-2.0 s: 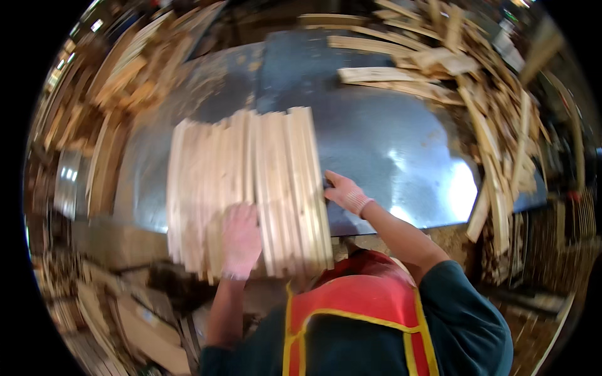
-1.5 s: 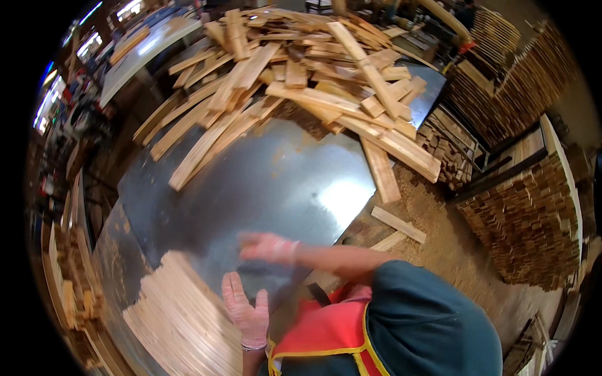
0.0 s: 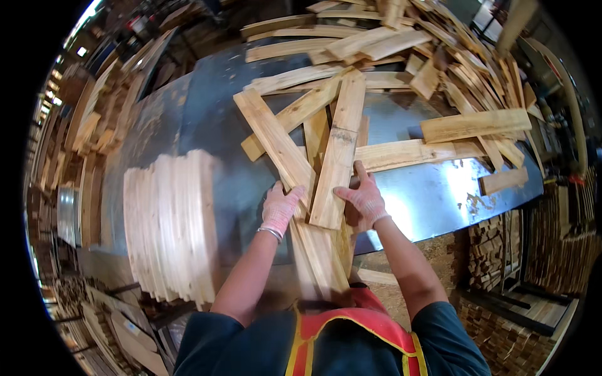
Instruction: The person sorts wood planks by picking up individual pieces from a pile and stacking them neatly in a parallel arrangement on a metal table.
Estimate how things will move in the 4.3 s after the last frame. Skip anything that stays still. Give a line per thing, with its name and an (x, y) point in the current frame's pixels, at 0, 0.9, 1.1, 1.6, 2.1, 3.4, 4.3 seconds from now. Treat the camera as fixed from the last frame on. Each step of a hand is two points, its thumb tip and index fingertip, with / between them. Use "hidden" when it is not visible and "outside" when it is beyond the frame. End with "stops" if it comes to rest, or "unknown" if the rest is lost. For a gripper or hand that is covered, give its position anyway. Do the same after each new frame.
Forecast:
plank with dark band: (339, 149) (237, 203) (237, 200) (238, 220) (211, 219) hidden (215, 228)
light tan plank: (277, 146) (249, 168) (247, 174) (243, 202) (215, 220) hidden (213, 222)
pinkish plank: (315, 249) (315, 249) (315, 249) (315, 249) (281, 215) (303, 160) (213, 209)
narrow wood strips: hidden hidden hidden hidden hidden (499, 194) (342, 179)
left hand: (303, 191)/(285, 181) (238, 224)/(224, 215) (264, 242)/(232, 228) (260, 279)/(253, 262) (247, 275)/(223, 251) (303, 214)/(285, 179) (248, 247)/(226, 221)
right hand: (338, 194)/(361, 163) (249, 192)/(256, 159) (250, 195)/(250, 161) (252, 221)/(259, 196) (288, 242)/(290, 210) (493, 202)/(501, 186) (386, 165)/(387, 169)

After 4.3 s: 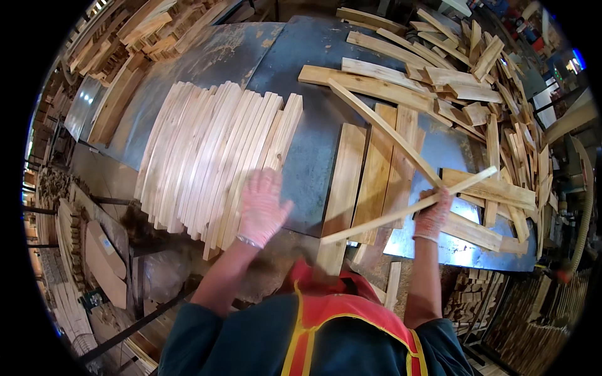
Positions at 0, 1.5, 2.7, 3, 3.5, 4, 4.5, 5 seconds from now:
long golden plank: (369, 86) (303, 180) (285, 175) hidden hidden hidden hidden hidden
pinkish plank: (277, 155) (273, 167) hidden hidden hidden hidden hidden hidden
pale knotted plank: (463, 228) (463, 228) (463, 228) (463, 228) (463, 228) (463, 228) (460, 230) (353, 187)
yellowish plank: (489, 190) (489, 190) (489, 190) (489, 190) (489, 190) (480, 193) (449, 226) (359, 185)
golden brown plank: (374, 174) (374, 174) (374, 174) (374, 174) (328, 165) (317, 173) (305, 185) (305, 185)
tan plank: (401, 167) (401, 167) (365, 156) (316, 166) (299, 163) (303, 163) (298, 175) (298, 175)
pale pink plank: hidden (354, 172) (316, 172) (296, 165) (281, 168) hidden hidden hidden
narrow wood strips: (414, 183) (541, 167) hidden hidden hidden hidden hidden hidden
left hand: (294, 206)/(282, 173) (282, 194)/(284, 186) (311, 234)/(306, 225) (293, 227)/(274, 208) (289, 228)/(276, 196) (295, 229)/(283, 199) (293, 228)/(280, 197) (357, 258)/(330, 230)
right hand: (447, 189)/(443, 192) (334, 211)/(330, 193) (366, 174)/(368, 166) (312, 192)/(326, 173) (310, 169)/(327, 158) (452, 192)/(456, 161) (450, 240)/(454, 207) (351, 178)/(354, 178)

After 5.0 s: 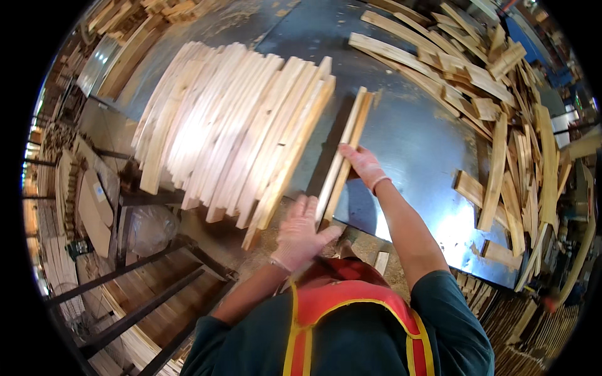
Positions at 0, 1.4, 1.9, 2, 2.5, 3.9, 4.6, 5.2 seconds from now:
bundle of wood planks: (229, 132) (229, 132) (221, 115) (231, 111) hidden hidden hidden hidden
row of pale planks: (181, 113) (181, 113) (177, 96) (190, 90) (194, 96) stops
pale knotted plank: (340, 155) (299, 158) (287, 153) (298, 147) hidden hidden hidden hidden
yellowish plank: (350, 158) (313, 157) (293, 149) (301, 149) hidden hidden hidden hidden
broad tan plank: hidden (522, 144) (522, 144) (522, 144) (522, 144) (384, 156) (363, 142) hidden
reddish streaked plank: hidden hidden hidden hidden (493, 172) (493, 172) (471, 172) (428, 159)
yellow knotted plank: hidden hidden hidden hidden (515, 212) (515, 212) (515, 212) (473, 209)
left hand: (333, 229)/(311, 196) (299, 146)/(296, 129) (166, 149)/(159, 137) (169, 148)/(161, 135) (283, 185)/(282, 149) (356, 170)/(352, 131) (395, 195)/(401, 156) (414, 207)/(404, 187)
right hand: (341, 146)/(346, 150) (316, 175)/(326, 156) (291, 175)/(315, 165) (291, 174)/(310, 179) (414, 138)/(421, 145) (333, 224)/(335, 205) (466, 219)/(476, 207) (462, 217)/(472, 195)

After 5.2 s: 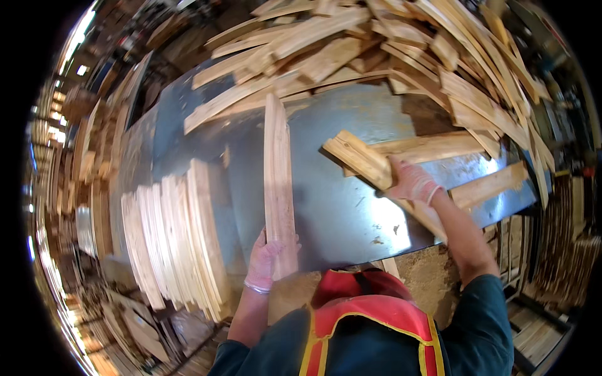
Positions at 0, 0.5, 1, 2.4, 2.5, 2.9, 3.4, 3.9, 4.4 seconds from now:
reddish streaked plank: (279, 183) (193, 223) hidden hidden hidden hidden hidden hidden hidden
yellow knotted plank: (386, 180) (207, 200) hidden (210, 239) (210, 239) hidden hidden hidden hidden
brown grained plank: (419, 149) (419, 149) (419, 149) (318, 240) (297, 241) (175, 244) (239, 137) outside hidden
short brown plank: (487, 185) (487, 185) (487, 185) (438, 184) (402, 189) (258, 229) (197, 205) hidden hidden
left hand: (280, 244)/(280, 221) (218, 285)/(206, 264) (336, 226)/(334, 187) (309, 288)/(325, 267) (292, 290)/(304, 268) (219, 292)/(211, 271) (238, 221)/(236, 196) (416, 35)/(402, 20) (458, 60)/(456, 64)
right hand: (386, 194)/(391, 157) (213, 226)/(217, 224) (441, 271)/(450, 240) (441, 191)/(443, 156) (413, 195)/(419, 159) (275, 229)/(282, 210) (299, 205)/(292, 200) (515, 226)/(515, 224) (549, 120)/(547, 121)

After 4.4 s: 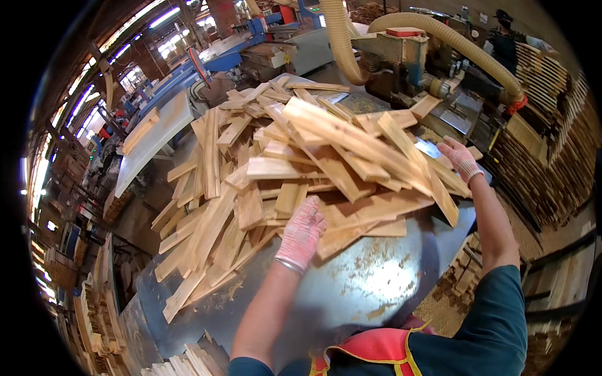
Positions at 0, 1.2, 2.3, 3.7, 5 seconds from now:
wide tan plank: hidden (305, 290) (238, 356) outside hidden
light yellow plank: hidden (285, 354) (252, 351) outside hidden
pair of reddish planks: (372, 211) (372, 211) (372, 211) (372, 211) (308, 341)
left hand: (312, 201)/(314, 204) (276, 341)/(287, 322) (255, 351)/(244, 348) (292, 319)/(271, 302) (285, 372)/(260, 354)
right hand: (440, 144)/(442, 141) (312, 294)/(314, 286) (301, 360)/(284, 338) (381, 237)/(372, 240) (319, 369)/(309, 357)

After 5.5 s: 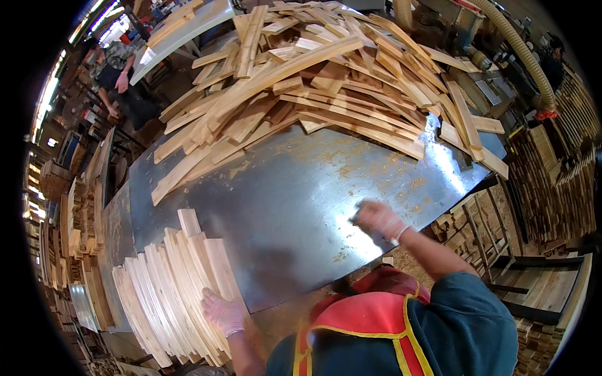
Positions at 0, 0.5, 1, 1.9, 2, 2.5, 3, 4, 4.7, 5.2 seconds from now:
bunch of tan planks: (356, 122) (356, 122) (329, 155) (265, 258) (266, 259) (230, 291) (221, 291) (282, 289) stops
long tan plank: hidden hidden (344, 191) (344, 191) (344, 191) (315, 222) hidden hidden hidden hidden
brown plank: hidden hidden hidden (279, 228) (279, 228) (279, 228) (279, 228) (326, 228) (303, 240) (314, 235)
rough-edged plank: hidden hidden hidden (323, 252) (323, 252) (323, 252) (323, 252) (486, 245) hidden hidden
whitish plank: hidden hidden hidden hidden hidden hidden hidden hidden (451, 214) (412, 236)
left hand: (235, 300)/(202, 290) (323, 218)/(306, 206) (321, 172)/(313, 169) (289, 290)/(289, 278) (296, 289)/(286, 274) (266, 307)/(231, 298) (261, 314)/(233, 305) (329, 259)/(304, 233) (322, 266)/(295, 242) (320, 276)/(296, 251)
right hand: (359, 216)/(359, 207) (418, 131)/(427, 131) (373, 203)/(376, 200) (358, 305)/(359, 299) (370, 281)/(371, 274) (312, 240)/(310, 207) (252, 239)/(253, 224) (498, 247)/(499, 238) (468, 207)/(471, 200) (436, 257)/(421, 256)

